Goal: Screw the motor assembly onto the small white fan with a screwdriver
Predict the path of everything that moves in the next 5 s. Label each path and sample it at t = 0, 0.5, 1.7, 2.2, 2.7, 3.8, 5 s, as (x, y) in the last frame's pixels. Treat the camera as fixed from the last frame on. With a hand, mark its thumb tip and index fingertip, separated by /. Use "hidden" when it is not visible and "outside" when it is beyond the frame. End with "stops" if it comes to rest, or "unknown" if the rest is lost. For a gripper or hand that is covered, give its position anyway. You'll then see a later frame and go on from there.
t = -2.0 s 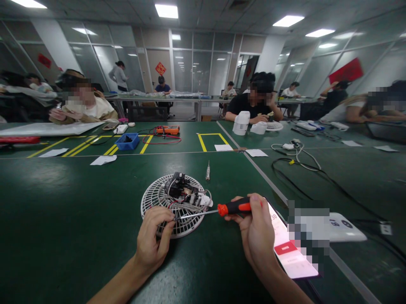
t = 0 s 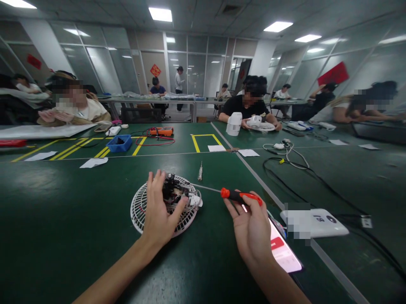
small white fan grille with motor assembly: (166, 205) (161, 211) (155, 218) stops
red and black screwdriver: (229, 194) (223, 198) (217, 201) stops
left hand: (183, 198)/(164, 173) (169, 201)/(151, 181) (159, 206)/(146, 190) (157, 207)/(145, 191) stops
right hand: (243, 193)/(253, 193) (237, 195)/(246, 194) (228, 193)/(236, 196) (226, 192)/(234, 190) (227, 193)/(232, 191) (228, 198)/(232, 193) (226, 194)/(229, 194)

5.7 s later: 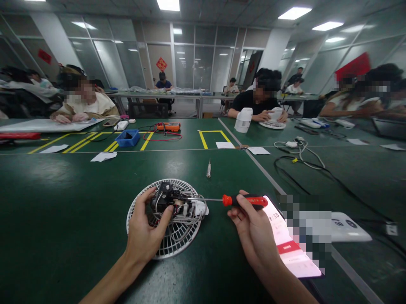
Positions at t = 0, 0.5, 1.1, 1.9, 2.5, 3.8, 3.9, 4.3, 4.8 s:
left hand: (169, 205)/(156, 188) (174, 197)/(161, 183) (177, 196)/(165, 184) (175, 198)/(162, 186) (175, 198)/(161, 186) (180, 200)/(161, 186) stops
right hand: (237, 194)/(241, 192) (239, 192)/(242, 206) (240, 191)/(241, 207) (238, 194)/(241, 196) (238, 196)/(244, 192) (239, 195)/(238, 197) stops

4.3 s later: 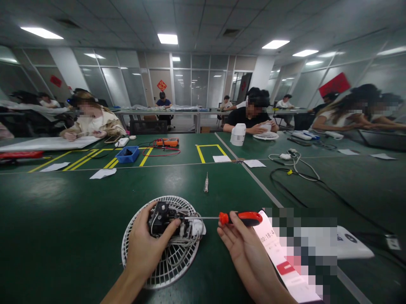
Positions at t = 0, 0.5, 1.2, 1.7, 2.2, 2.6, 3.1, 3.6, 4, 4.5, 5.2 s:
right hand: (232, 212)/(232, 214) (231, 211)/(232, 214) (232, 220)/(238, 211) (234, 218)/(241, 209) (235, 213)/(239, 208) (234, 212)/(239, 206) (235, 209)/(239, 206) (236, 209)/(238, 206) (230, 215)/(237, 209) (230, 217)/(235, 213) (237, 209)/(238, 211)

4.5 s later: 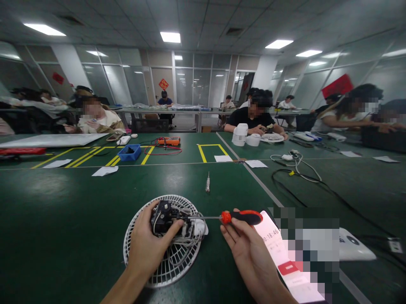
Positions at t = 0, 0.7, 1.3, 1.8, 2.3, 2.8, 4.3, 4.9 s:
right hand: (232, 217)/(237, 212) (240, 208)/(240, 211) (237, 211)/(242, 206) (237, 215)/(243, 207) (239, 210)/(241, 207) (238, 211)/(242, 209) (238, 213)/(244, 209) (236, 213)/(240, 212)

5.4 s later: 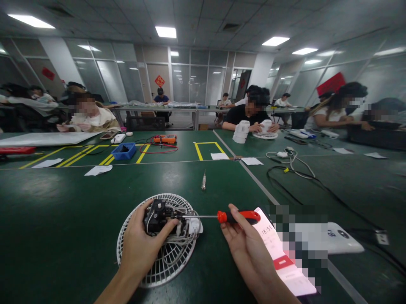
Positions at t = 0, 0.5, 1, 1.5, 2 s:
right hand: (232, 207)/(234, 206) (231, 215)/(236, 204) (233, 209)/(236, 206) (229, 209)/(238, 205) (228, 209)/(233, 210)

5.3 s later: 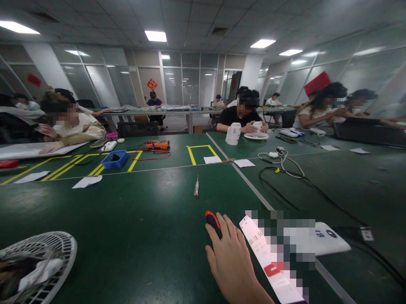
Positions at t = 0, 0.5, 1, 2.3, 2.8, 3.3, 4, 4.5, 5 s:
small white fan grille with motor assembly: (29, 270) (29, 270) (29, 270) (29, 270) hidden hidden (161, 233) stops
red and black screwdriver: (216, 230) (218, 230) (223, 228) (220, 243) stops
right hand: (212, 244)/(205, 224) (223, 251)/(207, 219) (232, 245)/(213, 217) (177, 263)/(175, 233) (174, 266)/(175, 234) (180, 259)/(177, 237) (201, 240)/(194, 224) (209, 233)/(199, 218) (186, 264)/(170, 269)

